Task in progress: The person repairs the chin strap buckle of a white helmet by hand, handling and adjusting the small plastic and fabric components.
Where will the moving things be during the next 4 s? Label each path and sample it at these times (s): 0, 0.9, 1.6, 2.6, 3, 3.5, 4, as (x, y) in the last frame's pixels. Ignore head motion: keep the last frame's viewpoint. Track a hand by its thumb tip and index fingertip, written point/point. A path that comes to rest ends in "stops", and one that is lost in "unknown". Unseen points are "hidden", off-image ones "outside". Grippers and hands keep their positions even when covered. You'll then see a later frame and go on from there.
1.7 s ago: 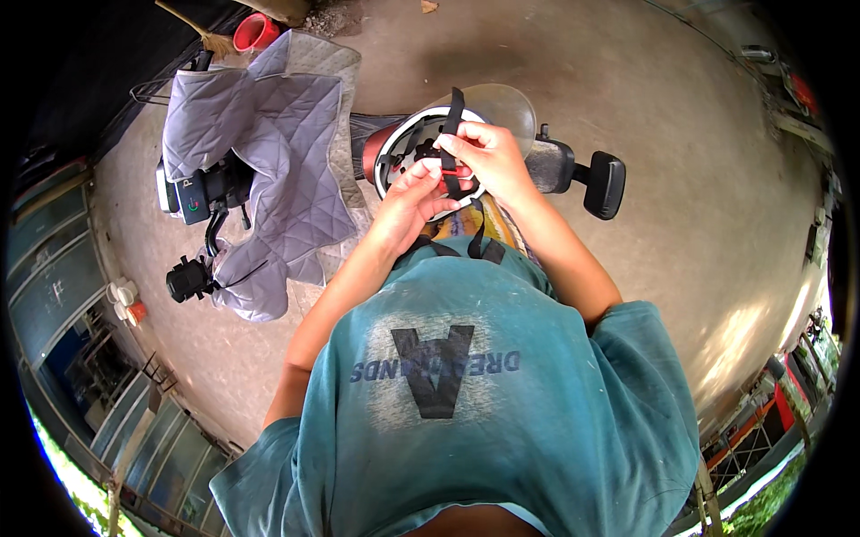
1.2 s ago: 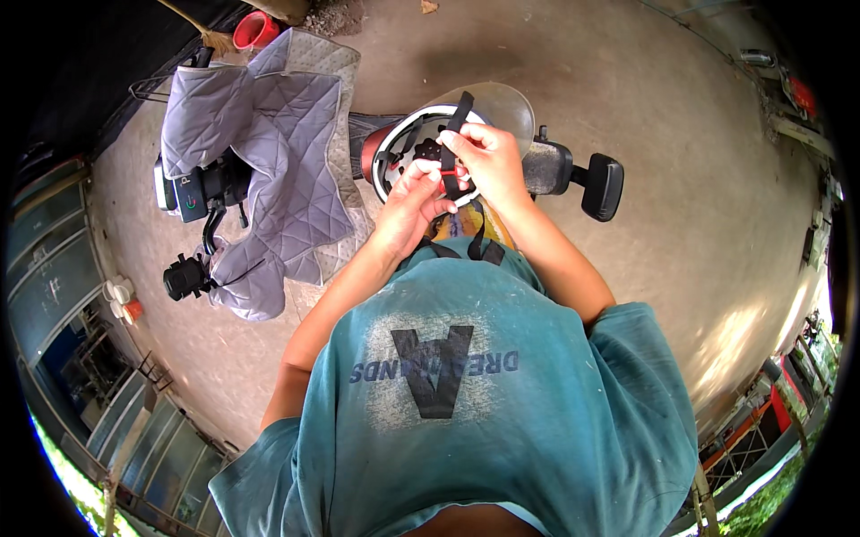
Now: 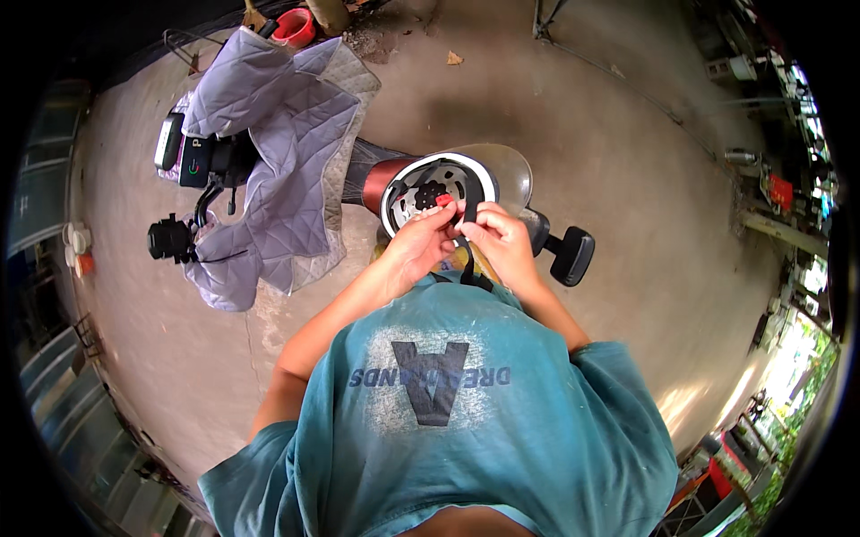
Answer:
red plastic buckle: (443, 200) (416, 216) hidden (417, 247) (416, 242) (420, 238) (423, 238)
black chin strap: (472, 201) (436, 212) (402, 199) (403, 247) (404, 260) (396, 247) (403, 254)
left hand: (448, 204)/(459, 206) (430, 231)/(423, 234) (412, 223)/(410, 212) (398, 250)/(403, 242) (396, 250)/(404, 238) (420, 258)/(405, 226) (427, 252)/(419, 232)
right hand: (464, 225)/(463, 228) (443, 223)/(444, 223) (407, 198)/(405, 195) (429, 247)/(418, 227) (420, 256)/(413, 237) (421, 249)/(414, 226) (426, 244)/(419, 222)

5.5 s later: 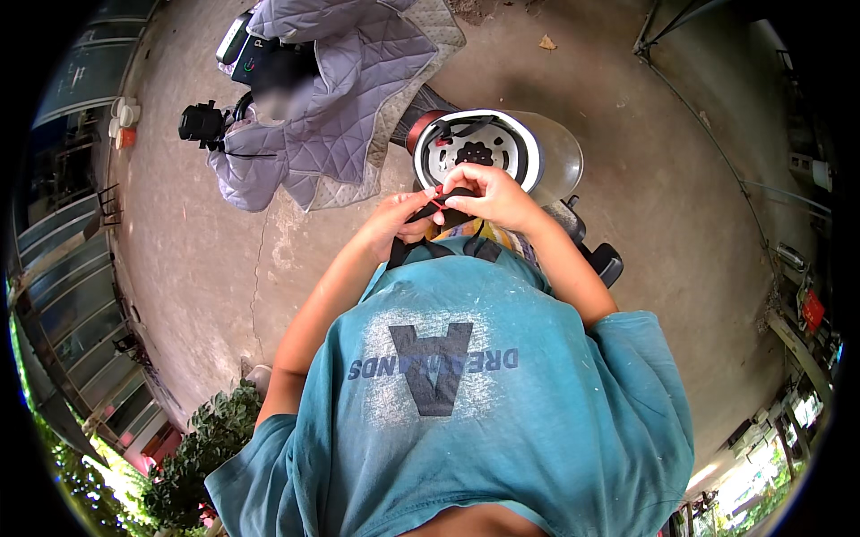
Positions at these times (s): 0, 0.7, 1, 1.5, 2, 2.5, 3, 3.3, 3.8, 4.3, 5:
red plastic buckle: (438, 199) (422, 206) (413, 204) (414, 187) (425, 164) (437, 156) (461, 157) (457, 142) (458, 144) (468, 143) (472, 149)
black chin strap: (427, 209) (449, 188) (455, 182) (496, 142) (506, 125) (493, 147) (485, 150) (473, 161) (471, 158) (479, 160) (475, 175)
left hand: (427, 190)/(438, 216) (413, 200)/(426, 211) (405, 205)/(413, 220) (406, 188)/(415, 191) (412, 164)/(425, 165) (434, 170)/(443, 156) (457, 156)/(462, 165) (446, 135)/(454, 148) (445, 136)/(457, 151) (452, 137)/(460, 156) (468, 151)/(469, 149)
right hand: (451, 202)/(450, 194) (477, 169)/(478, 171) (499, 156)/(497, 158) (493, 156)/(497, 146) (499, 146)/(513, 104) (492, 164)/(492, 157) (489, 161)/(482, 153) (477, 166)/(473, 162) (482, 163)/(474, 162) (487, 157)/(481, 160) (481, 163)/(473, 156)

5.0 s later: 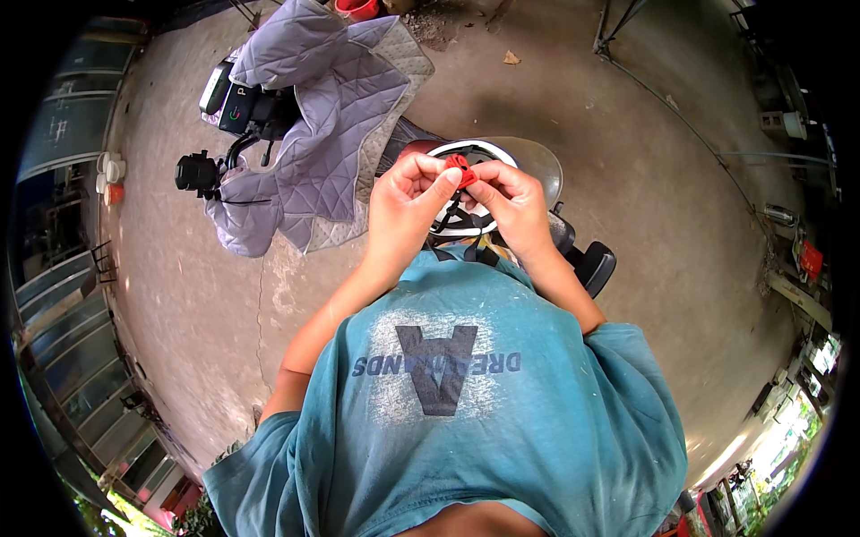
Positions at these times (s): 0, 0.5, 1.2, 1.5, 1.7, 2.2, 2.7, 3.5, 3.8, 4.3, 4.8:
red plastic buckle: (460, 172) (472, 179) (455, 167) (462, 166) (466, 170) (467, 177) (470, 184) (474, 177) (467, 178) (468, 194) (464, 184)
black chin strap: (465, 195) (467, 187) (471, 174) (476, 168) (480, 168) hidden hidden hidden hidden hidden hidden
right hand: (469, 183)/(460, 178) (479, 189)/(473, 183) (481, 171)/(476, 173) (485, 168)/(486, 172) (487, 168)/(487, 171) (480, 179)/(472, 176) (481, 181)/(478, 177) (485, 178)/(478, 170) (482, 180)/(478, 172) (487, 192)/(479, 183) (471, 190)/(466, 187)

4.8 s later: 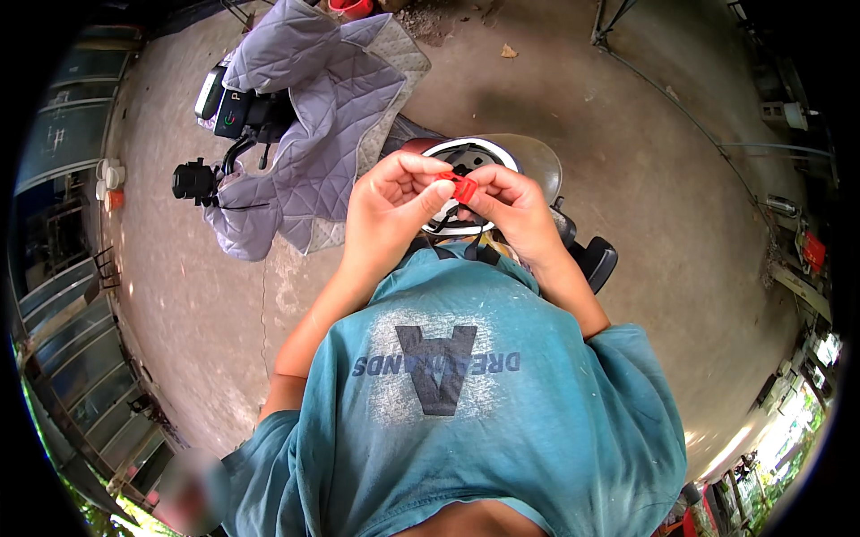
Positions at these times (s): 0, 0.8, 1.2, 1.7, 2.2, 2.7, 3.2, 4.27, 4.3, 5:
black chin strap: hidden (463, 201) (464, 194) (477, 184) (462, 192) (464, 190) (465, 191) (476, 180) (477, 178) (485, 182)
left hand: (447, 185)/(445, 168) (440, 178)/(453, 174) (453, 188)/(464, 177) (450, 184)/(460, 183) (449, 182)/(449, 173) (454, 186)/(454, 175) (457, 190)/(451, 182) (454, 187)/(447, 179) (454, 186)/(447, 180) (469, 196)/(466, 178)
right hand: (467, 193)/(462, 190) (469, 189)/(463, 186) (471, 182)/(471, 185) (487, 167)/(480, 169) (476, 183)/(470, 185) (475, 187)/(469, 188) (475, 185)/(472, 188) (488, 180)/(483, 178) (491, 177)/(486, 175) (480, 186)/(481, 181)

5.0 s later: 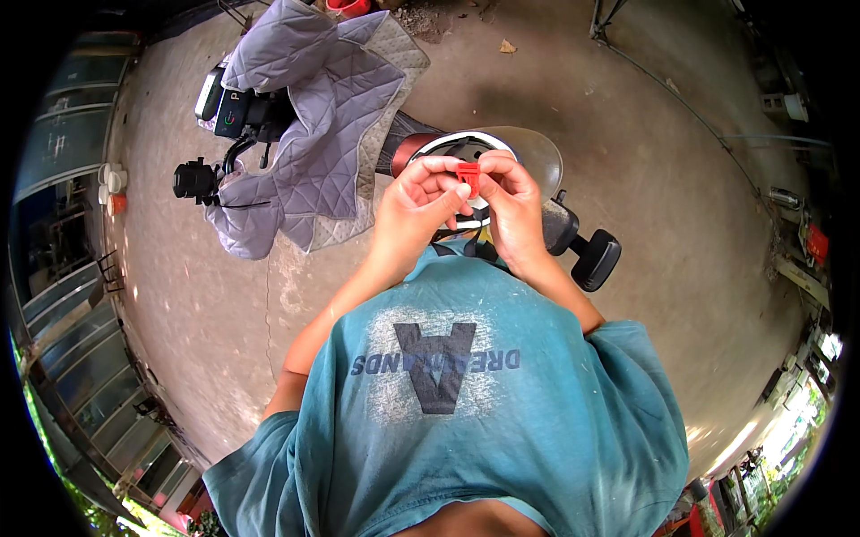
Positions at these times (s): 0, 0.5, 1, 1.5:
black chin strap: (482, 171) (488, 173) (472, 189) hidden
left hand: (466, 185)/(463, 168) (446, 183)/(443, 168) (444, 183)/(446, 173) (452, 202)/(457, 188)
right hand: (477, 176)/(478, 171) (498, 173)/(496, 166) (482, 182)/(473, 181) (486, 192)/(474, 185)

